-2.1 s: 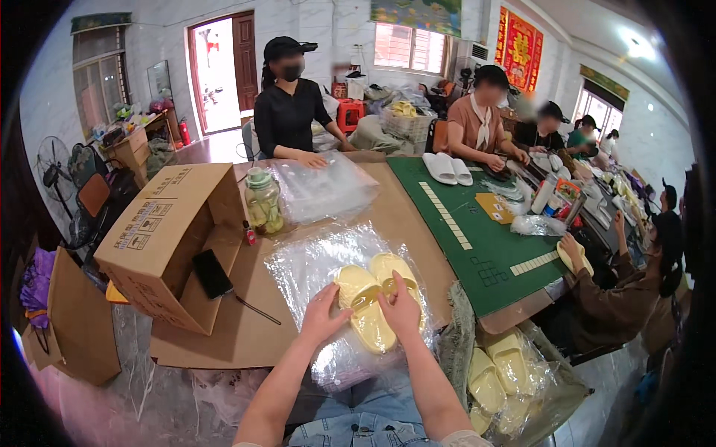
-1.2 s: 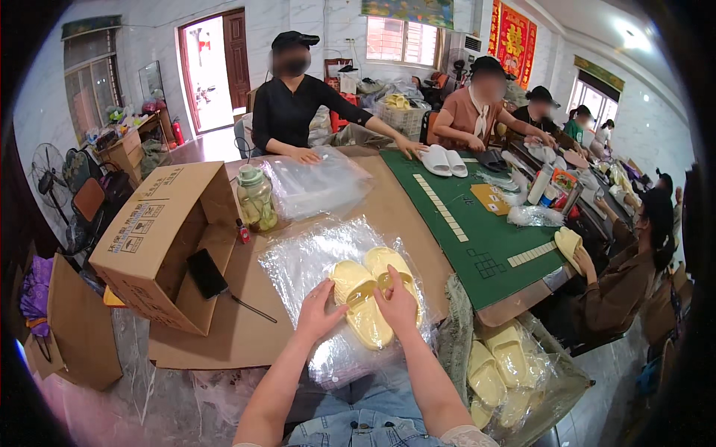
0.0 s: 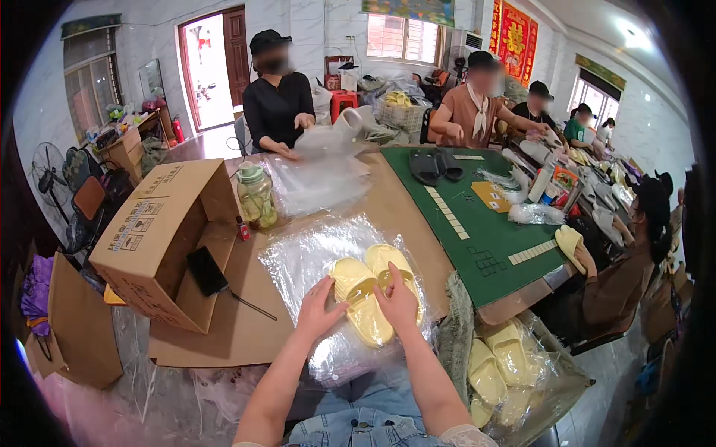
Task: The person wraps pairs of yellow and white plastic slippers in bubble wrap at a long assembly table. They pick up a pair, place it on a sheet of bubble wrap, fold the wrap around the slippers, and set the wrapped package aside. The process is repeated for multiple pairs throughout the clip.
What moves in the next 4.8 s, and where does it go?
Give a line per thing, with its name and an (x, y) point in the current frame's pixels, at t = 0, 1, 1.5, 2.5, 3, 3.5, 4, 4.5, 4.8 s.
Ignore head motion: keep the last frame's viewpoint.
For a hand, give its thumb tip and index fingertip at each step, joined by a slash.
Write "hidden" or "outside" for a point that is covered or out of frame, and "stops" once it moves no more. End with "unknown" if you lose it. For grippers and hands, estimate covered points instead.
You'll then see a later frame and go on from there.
yellow slipper pair in clear bag: (373, 292) (369, 294) (454, 358) (504, 359) stops
pair of yellow slippers: (572, 247) (572, 247) (572, 247) (572, 247) (492, 271) (439, 340) (403, 294) (404, 289) (417, 298)
left hand: (346, 306)/(332, 279) (350, 303)/(338, 277) (338, 301)/(330, 286) (335, 304)/(326, 285) (346, 307)/(336, 286) (345, 305)/(333, 285) (344, 305)/(334, 285) (363, 356)/(366, 326) (360, 337)/(364, 323)
right hand: (375, 289)/(393, 264) (378, 287)/(387, 289) (465, 364)/(470, 363) (545, 368)/(548, 370) (498, 268)/(500, 266) (445, 336)/(439, 316) (402, 287)/(407, 283) (401, 284)/(406, 280) (428, 292)/(429, 286)

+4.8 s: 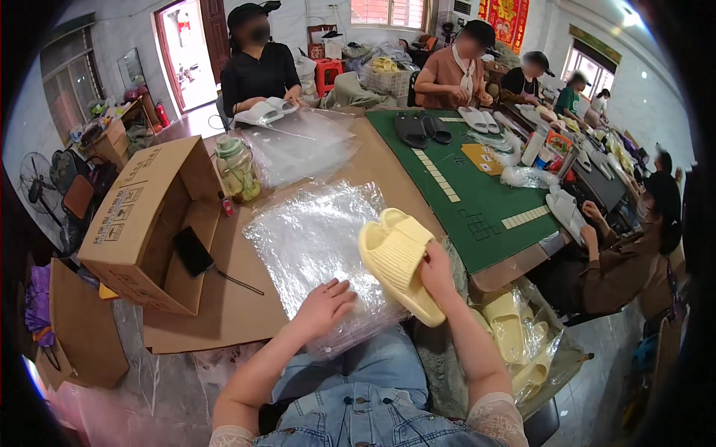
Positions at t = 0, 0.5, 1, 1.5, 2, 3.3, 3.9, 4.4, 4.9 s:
pair of yellow slippers: (403, 265) (438, 296) (428, 317) (425, 335) (420, 341) (388, 310) (360, 295) (361, 305) (358, 292)
clear plastic bag: (324, 264) (328, 261) (328, 262) (333, 258) (333, 259) (332, 262) stops
left hand: (349, 307)/(353, 293) (357, 328)/(356, 284) (347, 316)/(345, 274) (344, 325)/(348, 278) (341, 296)/(347, 274) (353, 296)/(368, 280) (386, 323)/(405, 300) (326, 245)/(317, 225) (392, 336)/(395, 298)
right hand: (417, 258)/(419, 252) (446, 289)/(448, 271) (438, 311)/(434, 296) (430, 337)/(426, 323) (428, 346)/(423, 332) (384, 311)/(393, 304) (359, 307)/(358, 288) (360, 306)/(364, 299) (361, 291)/(365, 290)

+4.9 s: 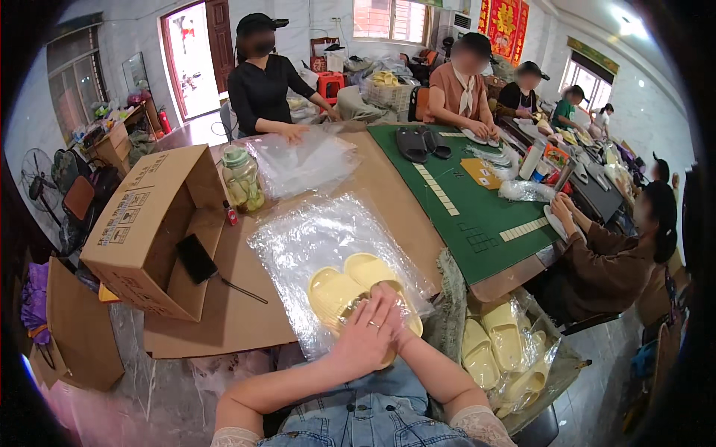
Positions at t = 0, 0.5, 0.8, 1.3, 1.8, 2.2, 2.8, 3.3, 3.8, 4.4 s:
pair of yellow slippers: (362, 302) (352, 280) (348, 271) (357, 272) (357, 272) (357, 272) (356, 267) (358, 267) (398, 305) (525, 363)
clear plastic bag: (339, 276) (340, 276) (338, 276) (349, 282) (357, 285) (360, 287) (354, 274) (357, 272) (401, 307) (525, 365)
left hand: (395, 344)/(398, 307) (405, 342)/(413, 315) (394, 344)/(397, 306) (328, 286)/(324, 259) (331, 287)/(324, 260) (330, 287)/(323, 260) (331, 287)/(323, 260) (331, 287)/(323, 258) (328, 286)/(318, 264) (323, 288)/(313, 265)
right hand: (364, 301)/(367, 300) (347, 271)/(357, 267) (342, 266)/(352, 258) (427, 324)/(441, 311) (472, 295)/(470, 291) (438, 276)/(437, 271) (357, 264)/(369, 259) (357, 262)/(365, 259) (405, 308)/(414, 307) (538, 349)/(540, 353)

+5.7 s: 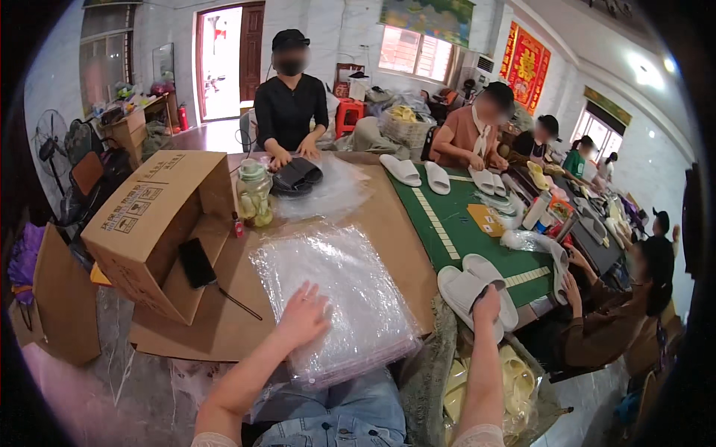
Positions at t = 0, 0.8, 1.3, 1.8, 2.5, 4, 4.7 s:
pair of white slippers: (477, 295) (463, 326) (434, 336) (404, 398) (412, 343) (392, 354) (372, 337)
left hand: (325, 324)/(323, 299) (339, 324)/(345, 318) (322, 299)/(332, 302) (341, 291)/(341, 291) (345, 302)/(335, 276) (353, 337)/(361, 330) (373, 368)/(385, 359)
right hand: (480, 291)/(487, 288) (480, 328)/(479, 323) (441, 341)/(442, 323) (413, 390)/(398, 377) (416, 342)/(410, 330) (391, 363)/(398, 358) (365, 351)/(370, 343)

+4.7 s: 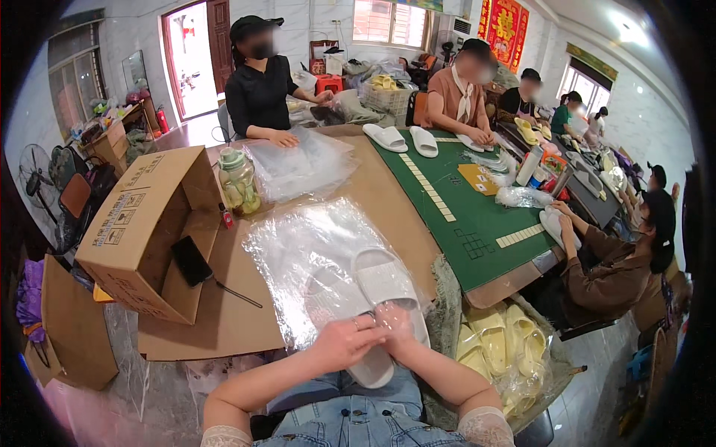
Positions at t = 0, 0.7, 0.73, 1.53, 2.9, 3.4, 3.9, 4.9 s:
pair of white slippers: (369, 313) (356, 290) (355, 290) (348, 274) (345, 278) (345, 276) (348, 276) (528, 326)
clear plastic bag: (333, 277) (335, 277) (333, 278) (342, 281) (337, 284) (340, 282) (345, 281) (529, 336)
left hand: (378, 343)/(390, 333) (366, 340)/(379, 332) (364, 339)/(377, 331) (343, 343)/(350, 329) (321, 284)/(311, 256) (319, 285)/(310, 257) (316, 283)/(307, 256) (313, 286)/(308, 269)
right hand: (370, 326)/(374, 317) (349, 294)/(358, 295) (349, 292)/(358, 294) (340, 265)/(353, 265) (353, 280)/(365, 277) (343, 274)/(355, 270) (345, 270)/(354, 270) (537, 330)/(545, 330)

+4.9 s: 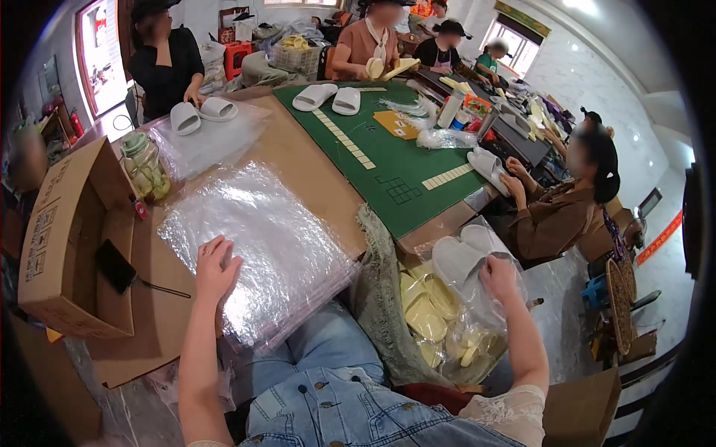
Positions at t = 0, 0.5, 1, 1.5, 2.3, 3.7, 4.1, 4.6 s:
pair of white slippers: (472, 266) (443, 282) (419, 279) stops
clear plastic bag: (475, 276) (445, 287) (422, 283) stops
right hand: (482, 268)/(490, 267) (453, 279)/(458, 276) (392, 270)/(392, 260) (385, 271)/(389, 264) (377, 276)/(383, 276) (304, 263)/(301, 245) (306, 260)/(305, 247) (317, 219)/(318, 212)

